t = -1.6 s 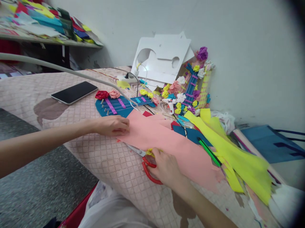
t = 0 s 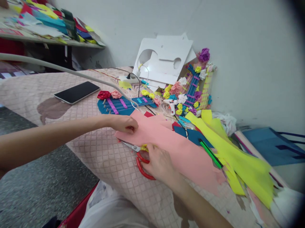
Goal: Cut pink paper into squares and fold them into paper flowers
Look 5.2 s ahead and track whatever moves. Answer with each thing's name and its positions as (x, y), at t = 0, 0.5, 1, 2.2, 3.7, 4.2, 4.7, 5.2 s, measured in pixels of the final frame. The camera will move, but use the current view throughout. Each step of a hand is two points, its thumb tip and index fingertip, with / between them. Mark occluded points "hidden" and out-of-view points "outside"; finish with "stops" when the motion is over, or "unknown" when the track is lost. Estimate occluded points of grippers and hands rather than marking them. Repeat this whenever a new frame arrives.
scissors with red and yellow handles: (141, 153) (139, 151) (137, 150) (135, 148) (170, 189) stops
pink paper strip with ragged end: (172, 153) (171, 154) (171, 153) (169, 153) (166, 154) (169, 157) (175, 159) (173, 153)
long straight pink paper strip: (176, 139) (176, 139) (176, 139) (176, 139) (176, 139) (179, 140) (204, 140) (234, 142)
left hand: (133, 133)/(132, 135) (133, 133)/(132, 135) (132, 132)/(132, 134) (132, 132)/(131, 134) (151, 141)/(154, 136) (154, 141)/(153, 140) (153, 140)/(154, 137) (156, 133)/(156, 133)
right hand: (142, 159)/(146, 151) (140, 159)/(145, 149) (140, 157)/(144, 149) (137, 155)/(142, 148) (196, 154)/(194, 148) (196, 145)/(194, 147) (235, 138)/(234, 139) (254, 133)/(253, 132)

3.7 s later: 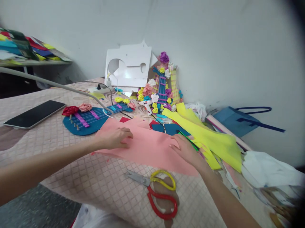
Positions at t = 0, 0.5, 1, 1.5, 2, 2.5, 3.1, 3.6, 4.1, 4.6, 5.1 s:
pink paper strip with ragged end: (145, 154) (147, 155) (153, 156) (151, 151) (150, 151) (148, 152) (152, 150) (156, 151) (156, 153) (139, 140) (140, 142)
long straight pink paper strip: (153, 137) (156, 137) (179, 131) (205, 126) (204, 131) stops
left hand: (128, 145)/(132, 140) (130, 144)/(130, 144) (130, 144)/(131, 141) (132, 136)/(133, 136) (139, 135)/(140, 132) (140, 145)/(142, 140) (142, 140)/(144, 138) (145, 135)/(148, 134) (142, 146)/(143, 146) (120, 118)/(122, 122) (127, 131)/(125, 123)
right hand: (171, 146)/(169, 140) (171, 137)/(171, 139) (201, 122)/(201, 123) (216, 114)/(216, 114) (180, 140)/(181, 142) (171, 154)/(173, 153) (186, 159)/(182, 159) (192, 153)/(188, 155) (176, 141)/(174, 142) (144, 124)/(145, 124) (169, 139)/(169, 137)

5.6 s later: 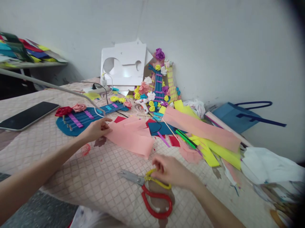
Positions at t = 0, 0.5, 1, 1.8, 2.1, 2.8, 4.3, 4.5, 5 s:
scissors with red and yellow handles: (148, 186) (146, 185) (178, 144) stops
pink paper strip with ragged end: (131, 140) (129, 138) (128, 138) (127, 139) (128, 139) (144, 156) (140, 157) stops
left hand: (112, 130)/(112, 122) (109, 129)/(108, 122) (108, 129)/(107, 122) (105, 128)/(107, 120) (107, 129)/(108, 122) (108, 134)/(108, 127) (127, 147)/(122, 147) stops
right hand: (155, 170)/(156, 164) (156, 197)/(152, 179) (179, 147)/(184, 144) (152, 142)/(153, 140) (149, 144)/(151, 139) (169, 160)/(167, 151) (136, 145)/(136, 141) (137, 145)/(137, 145) (137, 144)/(138, 146)

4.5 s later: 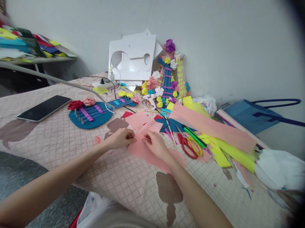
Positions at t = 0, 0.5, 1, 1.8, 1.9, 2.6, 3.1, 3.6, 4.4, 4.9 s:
left hand: (135, 140)/(131, 141) (136, 140)/(132, 141) (135, 142)/(131, 142) (135, 140)/(130, 142) (133, 140)/(128, 142) (126, 139)/(118, 141) (126, 139)/(118, 140) stops
right hand: (145, 140)/(145, 140) (146, 139)/(146, 141) (145, 139)/(145, 141) (154, 135)/(152, 130) (161, 136)/(159, 131) (169, 174)/(166, 153) (179, 198)/(172, 170) (173, 175)/(172, 154) (173, 180)/(173, 157) (169, 188)/(165, 166)

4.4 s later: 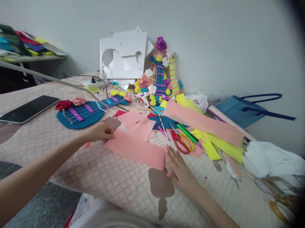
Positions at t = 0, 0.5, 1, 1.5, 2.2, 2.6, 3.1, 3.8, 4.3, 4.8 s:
left hand: (117, 138)/(108, 138) (117, 138)/(108, 138) (115, 138)/(106, 139) (112, 136)/(103, 139) (160, 165)/(166, 164) (162, 176)/(169, 159) (159, 158)/(164, 149) (164, 144)/(161, 142) (157, 141)/(157, 137) (152, 147)/(154, 144)
right hand: (165, 176)/(165, 153) (161, 184)/(157, 163) (165, 173)/(165, 153) (163, 184)/(160, 163) (170, 192)/(162, 176) (169, 195)/(161, 177) (176, 160)/(170, 156) (161, 152)/(164, 154) (163, 148)/(166, 151) (180, 140)/(183, 139)

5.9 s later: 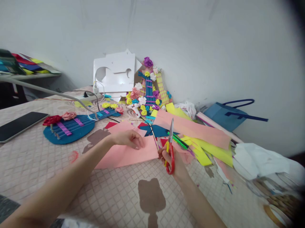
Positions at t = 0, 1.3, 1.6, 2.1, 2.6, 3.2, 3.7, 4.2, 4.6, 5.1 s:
scissors with red and yellow handles: (170, 149) (164, 152) (166, 150) (162, 158) (156, 168) stops
pink paper strip with ragged end: (129, 154) (127, 156) (126, 151) (124, 140) (123, 139) (124, 142) (124, 142) (124, 141) (124, 142) (125, 145)
left hand: (140, 151)/(143, 148) (137, 156)/(141, 152) (136, 150)/(138, 146) (130, 136)/(131, 133) (129, 133)/(130, 131) (130, 137)/(131, 134) (129, 138)/(131, 135) (129, 137)/(131, 134) (129, 137)/(131, 134) (130, 140)/(133, 137)
right hand: (162, 151)/(165, 152) (154, 157)/(160, 155) (161, 151)/(160, 153) unknown

